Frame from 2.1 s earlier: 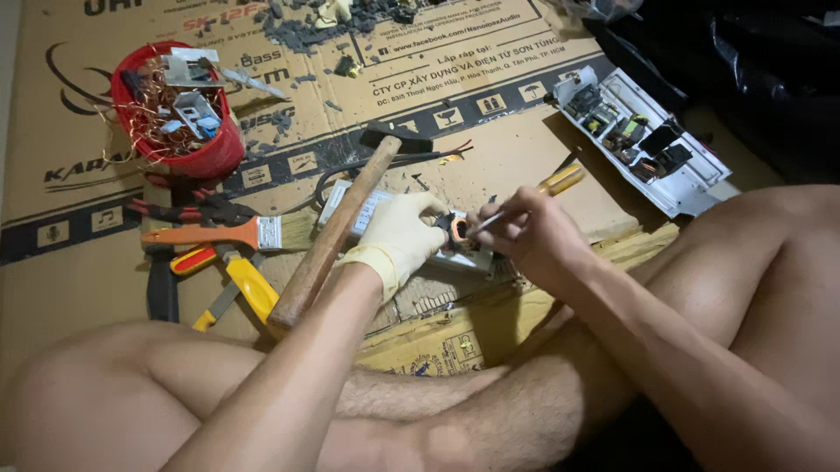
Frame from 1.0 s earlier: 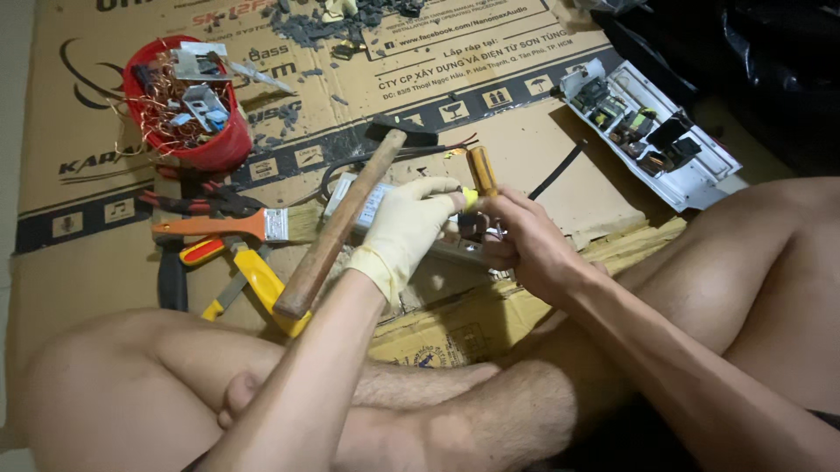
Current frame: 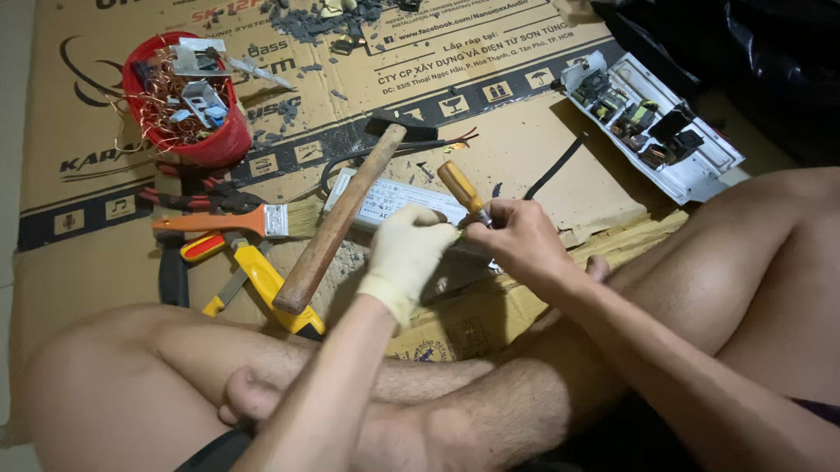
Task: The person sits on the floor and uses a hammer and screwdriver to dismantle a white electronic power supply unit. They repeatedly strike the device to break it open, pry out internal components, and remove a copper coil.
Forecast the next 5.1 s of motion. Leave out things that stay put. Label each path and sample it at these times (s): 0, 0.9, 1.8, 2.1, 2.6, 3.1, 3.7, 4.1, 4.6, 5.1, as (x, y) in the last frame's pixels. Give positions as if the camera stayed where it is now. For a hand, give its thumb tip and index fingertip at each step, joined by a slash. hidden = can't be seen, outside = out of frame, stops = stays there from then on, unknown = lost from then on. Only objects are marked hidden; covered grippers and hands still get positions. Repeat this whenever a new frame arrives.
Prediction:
amber-handled screwdriver: (472, 203) (474, 204) (466, 198) (467, 197) outside (411, 171) (529, 155) (575, 161) (563, 154) (531, 150)
small copper coil: (458, 229) (437, 230) (446, 226) (450, 227) (412, 218) (393, 207) (446, 220) (476, 148) (478, 150) (453, 206)
left hand: (460, 237)/(453, 226) (455, 245)/(457, 217) (466, 224)/(444, 224) (463, 225)/(445, 222) (412, 214)/(412, 209) (402, 216)/(403, 215) (441, 218)/(443, 217) (469, 179)/(466, 166) (483, 158)/(476, 144) (456, 214)/(442, 224)
right hand: (469, 229)/(469, 239) (447, 226)/(460, 238) (454, 214)/(470, 247) (455, 214)/(471, 246) (440, 18)/(459, 4) (409, 194)/(415, 185) (506, 144)/(487, 180) (533, 169)/(522, 194) (533, 171)/(525, 190) (506, 182)/(502, 193)

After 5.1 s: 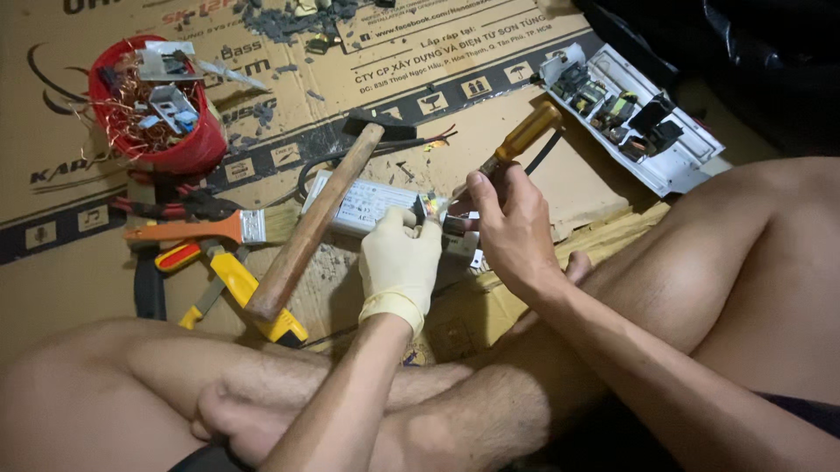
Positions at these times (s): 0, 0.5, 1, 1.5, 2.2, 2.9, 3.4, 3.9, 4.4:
amber-handled screwdriver: (507, 151) (477, 163) (484, 158) (484, 160) (460, 164) (457, 158) (447, 166) (434, 173) (435, 169)
wooden-handled hammer: (324, 207) (324, 207) (324, 207) (324, 207) (360, 143) (525, 72) (564, 133) (491, 52) (449, 16)
small copper coil: (430, 210) (425, 210) (428, 212) (428, 211) (418, 225) stops
left hand: (436, 217)/(422, 228) (430, 221)/(427, 225) (432, 223)/(427, 225) (430, 223)/(429, 228) (365, 217)/(349, 222) (434, 219)/(418, 106) (452, 219)/(426, 182) (402, 198)/(395, 29) (391, 154)/(388, 91)
right hand: (482, 184)/(480, 195) (453, 189)/(458, 182) (455, 184)/(464, 178) (456, 188)/(464, 187) (441, 193)/(453, 188) (444, 187)/(456, 159) (444, 194)/(452, 144) (434, 197)/(438, 189) (435, 197)/(438, 187)

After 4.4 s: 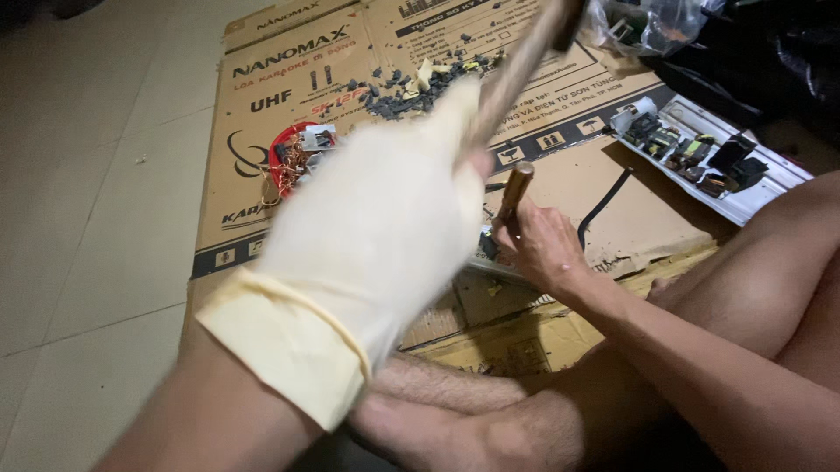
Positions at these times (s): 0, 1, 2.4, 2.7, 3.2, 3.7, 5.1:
amber-handled screwdriver: (511, 203) (500, 202) (505, 212) (535, 208) hidden hidden (451, 253)
wooden-handled hammer: (499, 98) (474, 154) (413, 113) (407, 179) (397, 229) stops
left hand: (473, 169)/(472, 138) (438, 221)/(436, 163) (402, 190)/(387, 117) (397, 219)/(393, 194) (463, 225)/(476, 250) (453, 257)/(457, 269) (445, 253)/(451, 252)
right hand: (510, 227)/(513, 218) (498, 231)/(504, 223) (503, 240)/(507, 228) (513, 234)/(520, 237) (484, 244)/(482, 240) (482, 249)/(500, 236) (498, 255)/(490, 229)

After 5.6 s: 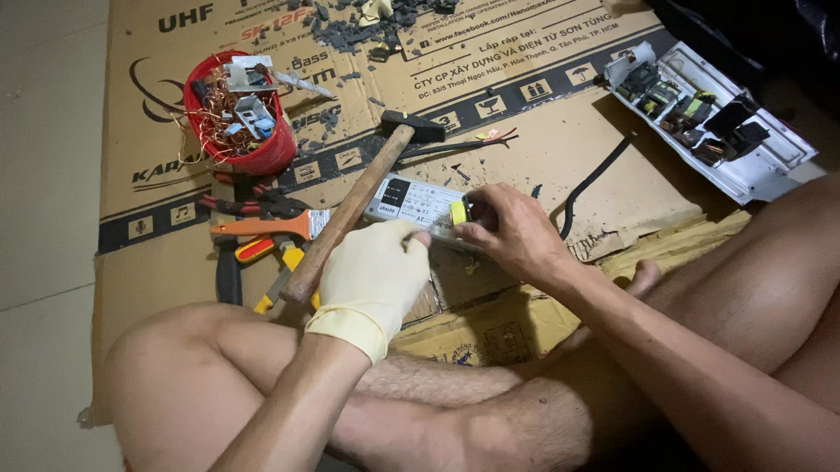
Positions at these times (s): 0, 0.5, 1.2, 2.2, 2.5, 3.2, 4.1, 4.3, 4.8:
small copper coil: (462, 214) (459, 214) (466, 231) (487, 227) (477, 233) (468, 250) (473, 243) (481, 237) (478, 248)
left hand: (419, 234)/(424, 233) (474, 229)/(457, 198) (477, 245)/(464, 228) (491, 240)/(477, 212) (481, 251)/(473, 214) (467, 264)/(464, 222) (444, 240)/(454, 218) (481, 237)/(471, 229) (463, 235)/(468, 240)
right hand: (459, 226)/(469, 202) (474, 187)/(457, 244) (479, 221)/(463, 219) (496, 214)/(473, 230) (487, 216)/(476, 216) (483, 243)/(481, 245) (480, 248)/(486, 230) (477, 249)/(489, 229) (473, 264)/(471, 237)

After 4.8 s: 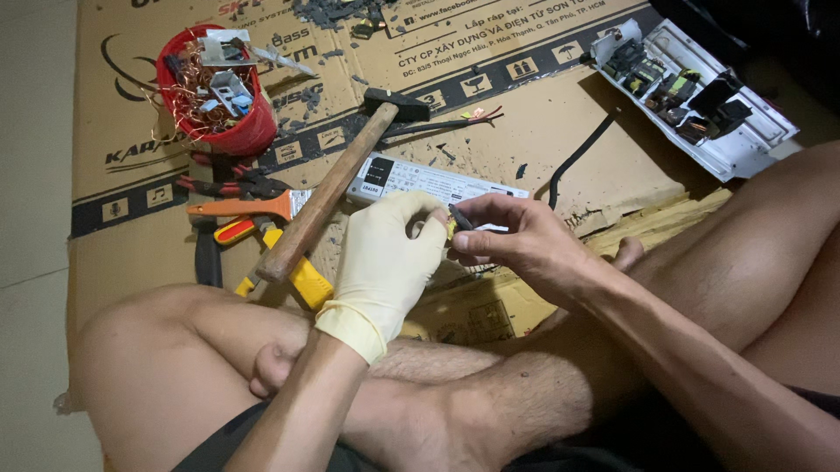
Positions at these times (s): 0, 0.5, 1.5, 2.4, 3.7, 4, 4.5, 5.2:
small copper coil: (457, 223) (453, 222) (452, 236) (457, 251) (463, 223) (465, 216) (468, 222) (475, 219)
strip of yellow tape: hidden hidden hidden hidden (437, 215) (461, 209) (459, 207) (445, 210)
left hand: (444, 213)/(449, 218) (437, 207)/(445, 211) (434, 228)/(439, 225) (440, 249)/(438, 256) (418, 206)/(428, 213) (438, 172)/(445, 210) (466, 202)/(464, 203) (434, 197)/(438, 204)
right hand: (453, 241)/(453, 215) (457, 234)/(449, 212) (456, 264)/(444, 219) (462, 287)/(447, 240) (477, 231)/(454, 219) (471, 224)/(453, 198) (478, 238)/(455, 201) (489, 226)/(459, 198)

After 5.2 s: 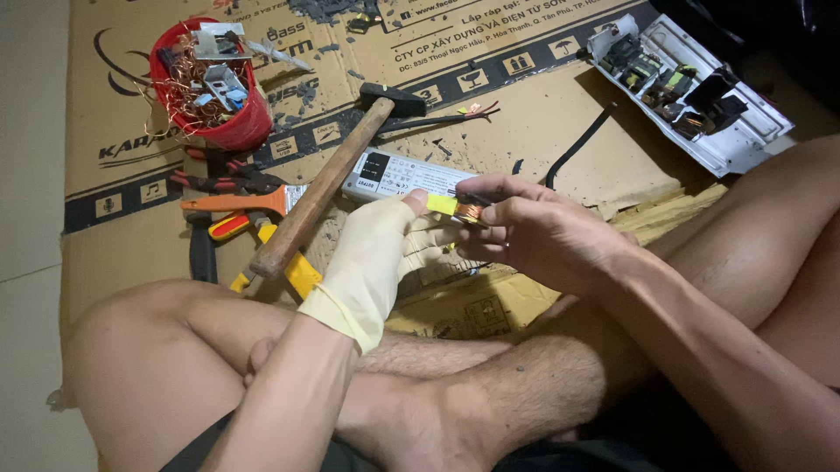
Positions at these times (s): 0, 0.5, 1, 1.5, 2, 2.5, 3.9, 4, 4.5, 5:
small copper coil: (471, 212) (484, 198) (489, 217) (485, 186) (486, 179) (470, 190) (457, 191) (461, 181) (455, 211) (450, 208)
strip of yellow tape: (441, 205) (458, 198) (449, 189) (350, 189) hidden hidden hidden hidden hidden hidden
left hand: (430, 191)/(434, 199) (438, 182)/(438, 184) (427, 175)/(431, 179) (366, 194)/(373, 191) (401, 186)/(411, 175) (488, 203)/(469, 173) (412, 208)/(401, 192) (405, 206)/(392, 190) (476, 237)/(453, 187) (480, 211)/(462, 203)
right hand: (485, 219)/(455, 192) (471, 194)/(464, 199) (482, 190)/(459, 202) (505, 185)/(486, 176) (506, 171)/(475, 184) (489, 178)/(466, 219) (528, 160)/(517, 175) (540, 155)/(534, 168) (489, 180)/(486, 200) (489, 193)/(494, 199)

